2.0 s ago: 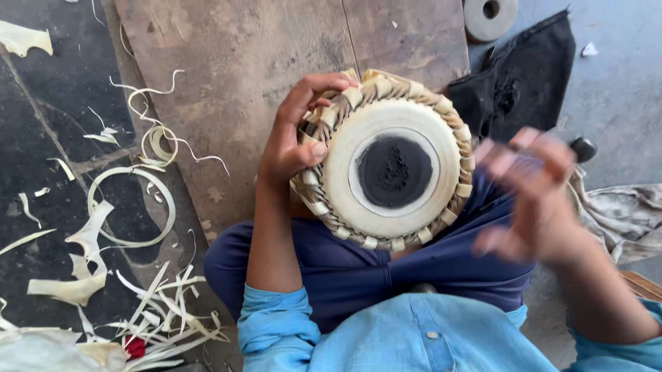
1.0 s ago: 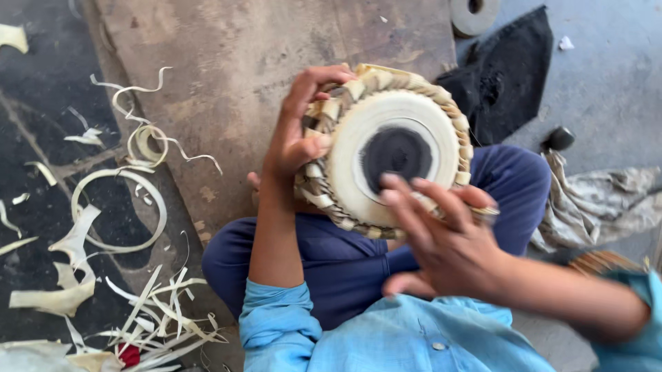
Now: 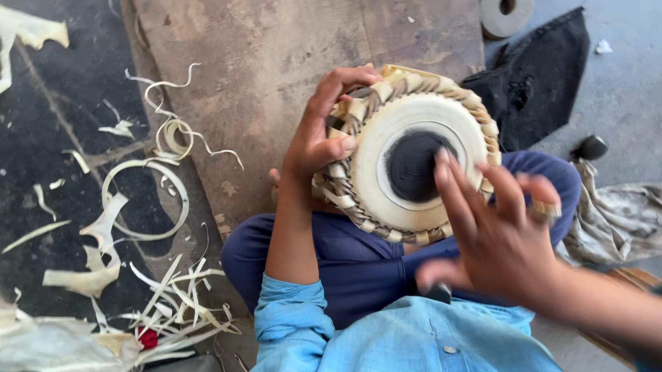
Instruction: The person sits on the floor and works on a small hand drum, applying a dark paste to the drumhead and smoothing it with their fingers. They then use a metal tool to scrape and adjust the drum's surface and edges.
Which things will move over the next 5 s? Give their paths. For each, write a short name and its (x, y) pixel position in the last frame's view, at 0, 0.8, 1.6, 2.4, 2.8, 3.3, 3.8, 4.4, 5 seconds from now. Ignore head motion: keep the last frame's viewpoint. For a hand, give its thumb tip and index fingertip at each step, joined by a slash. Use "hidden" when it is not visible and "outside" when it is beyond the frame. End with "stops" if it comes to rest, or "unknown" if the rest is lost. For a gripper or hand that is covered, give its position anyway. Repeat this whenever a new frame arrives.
left hand: (350, 143)/(369, 85) (352, 142)/(370, 83) (352, 141)/(369, 80) (351, 143)/(370, 81) (352, 143)/(370, 82) (351, 145)/(370, 82) (359, 145)/(372, 80) (347, 136)/(368, 73) (351, 130)/(383, 73)
right hand: (410, 274)/(446, 163) (401, 260)/(413, 160) (412, 296)/(419, 185) (403, 281)/(404, 173) (420, 277)/(443, 169) (405, 245)/(424, 146) (437, 271)/(465, 167) (446, 150)/(461, 67) (420, 237)/(437, 139)

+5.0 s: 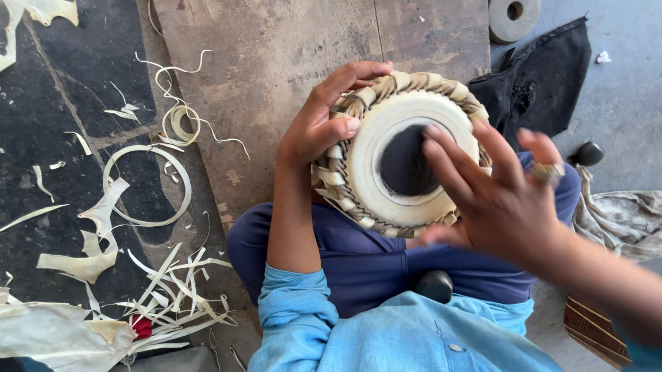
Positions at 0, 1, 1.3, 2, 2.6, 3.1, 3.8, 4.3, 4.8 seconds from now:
small tabla drum with cream head and black center: (405, 155) (405, 161) (401, 162) (403, 160) (401, 159) (396, 156) (400, 159) (392, 165) (399, 157)
left hand: (352, 130)/(385, 76) (348, 133)/(384, 75) (347, 134)/(382, 79) (348, 133)/(384, 76) (348, 134)/(384, 76) (344, 133)/(377, 77) (351, 134)/(367, 97) (314, 162)/(316, 148) (343, 132)/(351, 93)
right hand: (414, 239)/(434, 144) (397, 291)/(418, 183) (402, 270)/(435, 165) (392, 250)/(417, 153) (398, 250)/(421, 149) (387, 272)/(394, 170) (417, 268)/(436, 173) (458, 125)/(470, 52) (438, 276)/(439, 175)

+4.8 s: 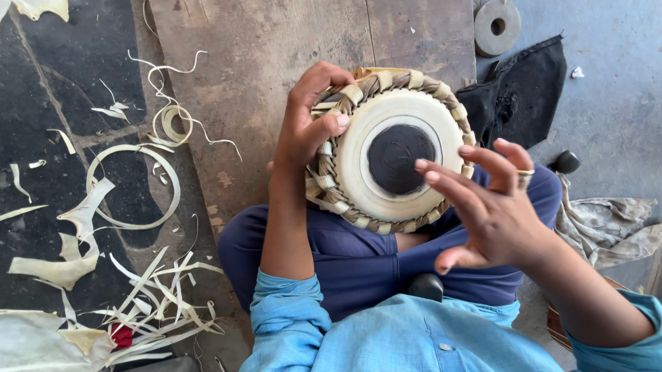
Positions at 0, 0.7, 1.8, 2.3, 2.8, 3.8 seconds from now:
small tabla drum with cream head and black center: (393, 152) (415, 150) (400, 152) (395, 160) (398, 158) (400, 155)
left hand: (340, 125)/(347, 89) (356, 138)/(341, 127) (349, 135)/(373, 83) stops
right hand: (432, 266)/(432, 168) (456, 188)/(489, 132) (394, 250)/(415, 149) (394, 274)/(417, 169) (387, 286)/(405, 180) (405, 247)/(424, 150)

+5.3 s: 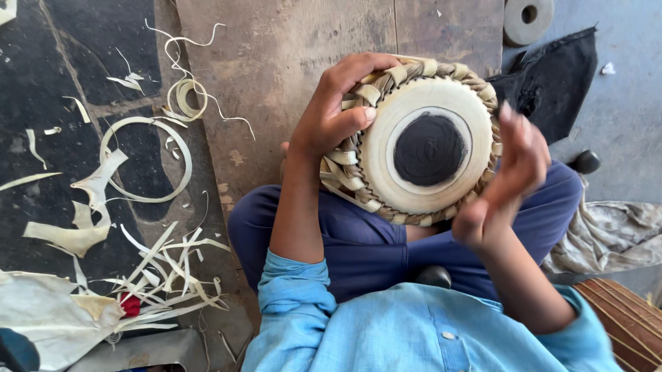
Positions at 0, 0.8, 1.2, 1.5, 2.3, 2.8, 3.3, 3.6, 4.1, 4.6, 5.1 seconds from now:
left hand: (367, 121)/(391, 69) (374, 125)/(401, 57) (369, 114)/(399, 62) (371, 112)/(402, 58) (370, 107)/(396, 55) (371, 103)/(395, 53) (367, 106)/(394, 57) (364, 109)/(393, 60) stops
right hand: (471, 215)/(519, 132) (447, 224)/(452, 130) (457, 246)/(443, 148) (429, 216)/(429, 124) (419, 209)/(418, 137) (447, 196)/(444, 122) (408, 209)/(425, 129) (409, 254)/(429, 161) (407, 270)/(437, 169) (403, 249)/(450, 153) (402, 250)/(448, 152)

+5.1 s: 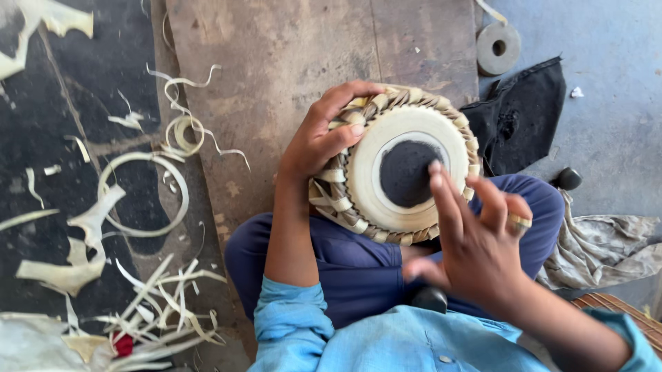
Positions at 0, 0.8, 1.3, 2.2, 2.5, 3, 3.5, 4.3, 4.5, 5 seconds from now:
small tabla drum with cream head and black center: (399, 165) (398, 167) (397, 164) (401, 171) (402, 167) (410, 173) (408, 172) (406, 166) (406, 173) (405, 172)
left hand: (354, 136)/(378, 93) (355, 136)/(380, 94) (351, 135)/(378, 93) (328, 149)/(318, 142) (364, 148)/(380, 86) (366, 150)/(391, 87) (358, 147)/(392, 93) (344, 157)/(354, 109) (330, 141)/(333, 103) (355, 152)/(383, 99)
right hand: (395, 269)/(433, 174) (379, 277)/(402, 177) (376, 266)/(406, 170) (428, 95)/(456, 41) (423, 203)/(437, 149) (402, 255)/(405, 182) (401, 288)/(420, 200) (454, 172)/(494, 111) (441, 127)/(457, 62) (415, 283)/(413, 200)

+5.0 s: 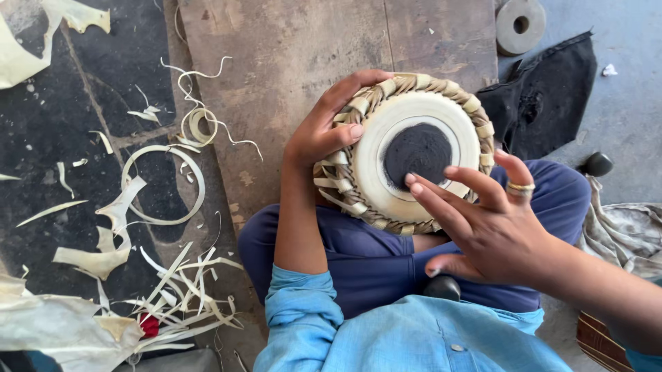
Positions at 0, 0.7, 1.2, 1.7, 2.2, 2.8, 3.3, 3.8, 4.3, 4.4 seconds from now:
small tabla drum with cream head and black center: (410, 154) (413, 157) (420, 151) (411, 149) (409, 157) (412, 155) (413, 157) (412, 156) (398, 151) (396, 150)
left hand: (356, 135)/(386, 79) (358, 139)/(386, 83) (353, 134)/(364, 95) (360, 130)/(384, 77) (360, 134)/(392, 81) (359, 132)/(388, 80) (358, 133)/(390, 81) (356, 130)/(386, 81) (345, 127)/(366, 82) (345, 125)/(365, 82)
right hand: (421, 266)/(419, 182) (405, 235)/(425, 144) (469, 186)/(511, 106) (462, 245)/(446, 147) (402, 265)/(406, 165) (405, 282)/(436, 174) (400, 238)/(428, 144) (422, 266)/(463, 200) (560, 192)/(583, 181) (589, 166)/(602, 161)

